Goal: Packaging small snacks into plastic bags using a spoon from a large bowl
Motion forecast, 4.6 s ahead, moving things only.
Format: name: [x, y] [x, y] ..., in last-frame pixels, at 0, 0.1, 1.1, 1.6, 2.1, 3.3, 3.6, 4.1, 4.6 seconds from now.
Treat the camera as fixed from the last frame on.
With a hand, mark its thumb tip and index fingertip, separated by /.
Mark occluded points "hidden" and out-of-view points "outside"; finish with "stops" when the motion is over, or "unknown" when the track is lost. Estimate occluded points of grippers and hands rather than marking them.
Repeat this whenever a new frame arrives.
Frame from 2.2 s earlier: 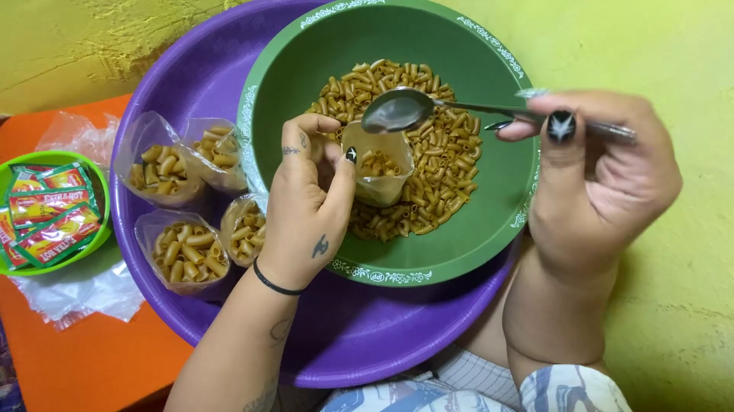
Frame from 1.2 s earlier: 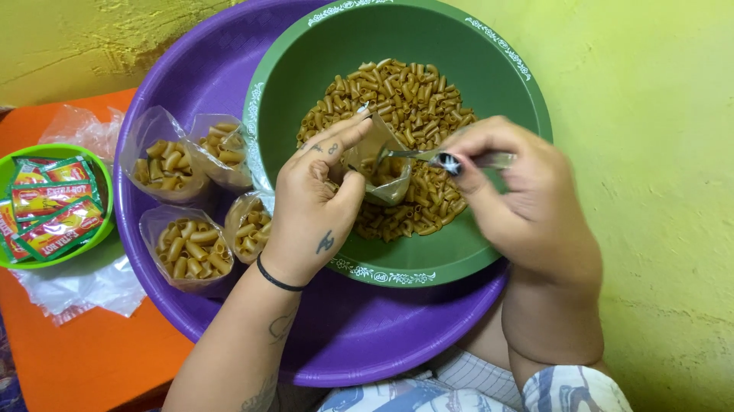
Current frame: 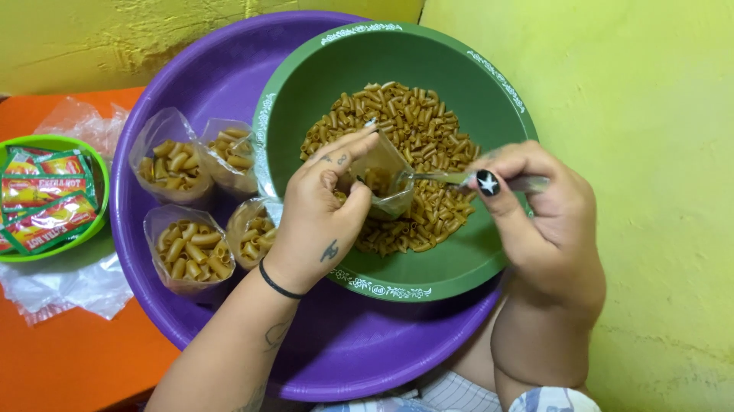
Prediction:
metal spoon: [450, 179] [445, 182] [431, 180] [419, 176] [428, 173] [459, 144] [484, 138] [523, 136] [424, 180]
small clear plastic bag of macaroni snacks: [382, 177] [381, 180] [384, 183] [384, 183] [386, 181] [399, 176] [399, 177] [394, 175] [392, 179]
left hand: [357, 189]/[376, 138] [356, 191]/[376, 141] [359, 193]/[377, 141] [359, 193]/[379, 142] [360, 197]/[388, 147] [372, 179]/[374, 150] [383, 188]/[390, 172] [377, 183]/[371, 145] [369, 179]/[371, 147]
right hand: [474, 185]/[468, 179] [473, 190]/[468, 185] [450, 190]/[442, 181] [441, 184]/[438, 179] [451, 175]/[452, 170] [487, 126]/[474, 130] [533, 112]/[516, 112] [615, 113]/[601, 113] [436, 190]/[430, 179]

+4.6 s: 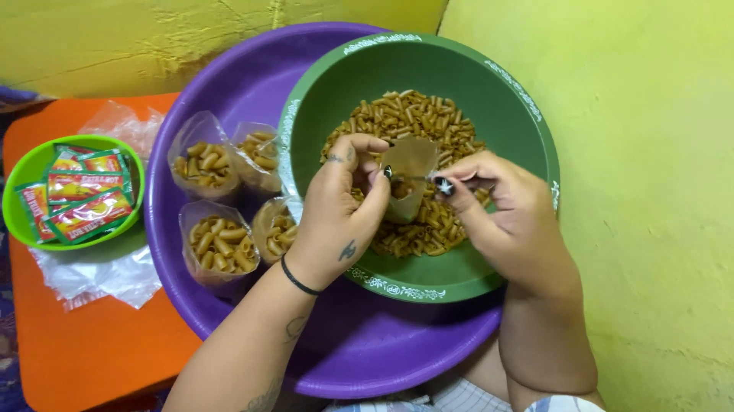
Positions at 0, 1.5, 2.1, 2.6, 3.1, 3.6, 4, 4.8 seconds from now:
metal spoon: [436, 182] [431, 184] [419, 193] [446, 188] [468, 186] [439, 181] [436, 175] [427, 184]
left hand: [382, 180]/[386, 148] [372, 195]/[395, 149] stops
right hand: [448, 192]/[441, 181] [464, 187]/[456, 183] [441, 202]/[432, 200] [472, 198]/[468, 197] [504, 189]/[497, 188] [462, 193]/[457, 188] [456, 188]/[457, 180] [449, 194]/[441, 190]

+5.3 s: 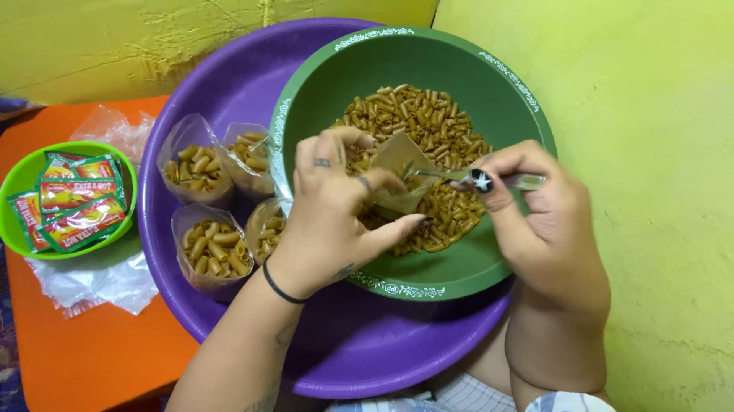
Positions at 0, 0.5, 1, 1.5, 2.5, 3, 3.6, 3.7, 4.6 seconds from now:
metal spoon: [461, 176] [549, 121] [483, 148] [538, 129] [440, 185] [449, 188] [443, 194] [444, 183] [440, 183]
left hand: [412, 217]/[396, 192] [422, 215]/[404, 178] [413, 204]/[422, 182] [387, 180]/[375, 144] [369, 180]/[360, 146] [371, 183]/[366, 153] [383, 189]/[363, 143] [377, 183]/[367, 144] [369, 201]/[393, 158]
right hand: [478, 182]/[474, 176] [605, 116]/[600, 100] [513, 131]/[499, 129] [605, 108]/[603, 105] [461, 196]/[456, 194] [471, 201]/[462, 202] [463, 208]/[454, 206] [462, 199]/[456, 194] [457, 198]/[452, 190]

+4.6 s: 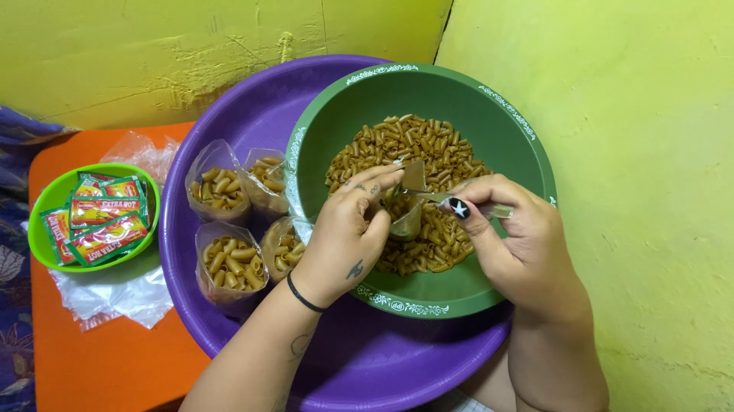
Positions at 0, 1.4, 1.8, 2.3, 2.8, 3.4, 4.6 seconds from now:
metal spoon: [443, 199] [443, 206] [427, 197] [443, 191] [434, 200] [438, 204] [434, 210]
right hand: [459, 213]/[454, 206] [470, 217]/[462, 213] [448, 208]/[439, 205] [463, 205]/[459, 199] [454, 215]/[451, 211] [453, 208]/[451, 208] [468, 226]/[458, 221]

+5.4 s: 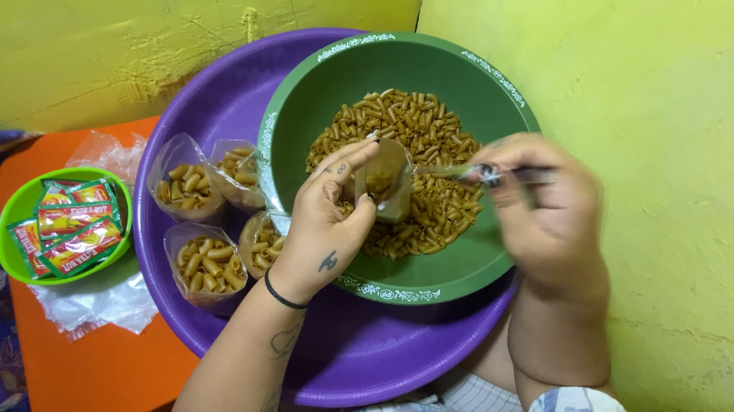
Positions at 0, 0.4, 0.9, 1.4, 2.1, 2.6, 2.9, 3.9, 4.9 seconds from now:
metal spoon: [461, 172] [503, 123] [485, 138] [491, 136] [450, 192] [453, 185] [428, 177] [462, 147] [505, 139]
right hand: [481, 175]/[476, 168] [534, 110]/[526, 103] [528, 100]/[514, 110] [560, 122]/[556, 115] [471, 198]/[467, 196] [472, 191]/[469, 194] [438, 192]/[441, 190] [491, 122]/[484, 128] [579, 127]/[577, 128]

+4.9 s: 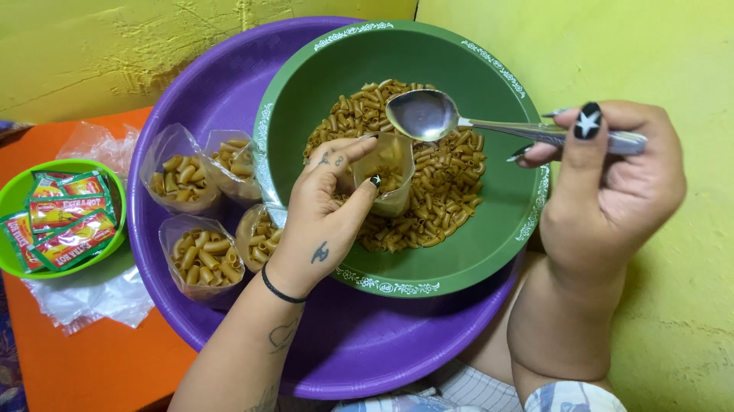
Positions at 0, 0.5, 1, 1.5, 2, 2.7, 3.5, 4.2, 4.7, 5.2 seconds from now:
metal spoon: [507, 127] [408, 179] [411, 175] [414, 175] [430, 173] [414, 179] [436, 186] [470, 153] [479, 115] [479, 113]
left hand: [367, 190]/[378, 145] [360, 192]/[371, 140] [362, 193]/[373, 143] [364, 194]/[375, 142] [364, 194]/[375, 142] [361, 194]/[372, 142] [362, 192]/[373, 142] [363, 191]/[372, 141] [394, 199]/[394, 186] [364, 178]/[343, 137]
right hand: [584, 113]/[582, 114] [420, 192]/[418, 183] [429, 181]/[428, 179] [430, 182]/[427, 177] [444, 179]/[448, 174] [435, 181]/[432, 179] [456, 197]/[456, 194] [485, 162]/[485, 151] [516, 108]/[509, 90] [536, 86]/[520, 86]

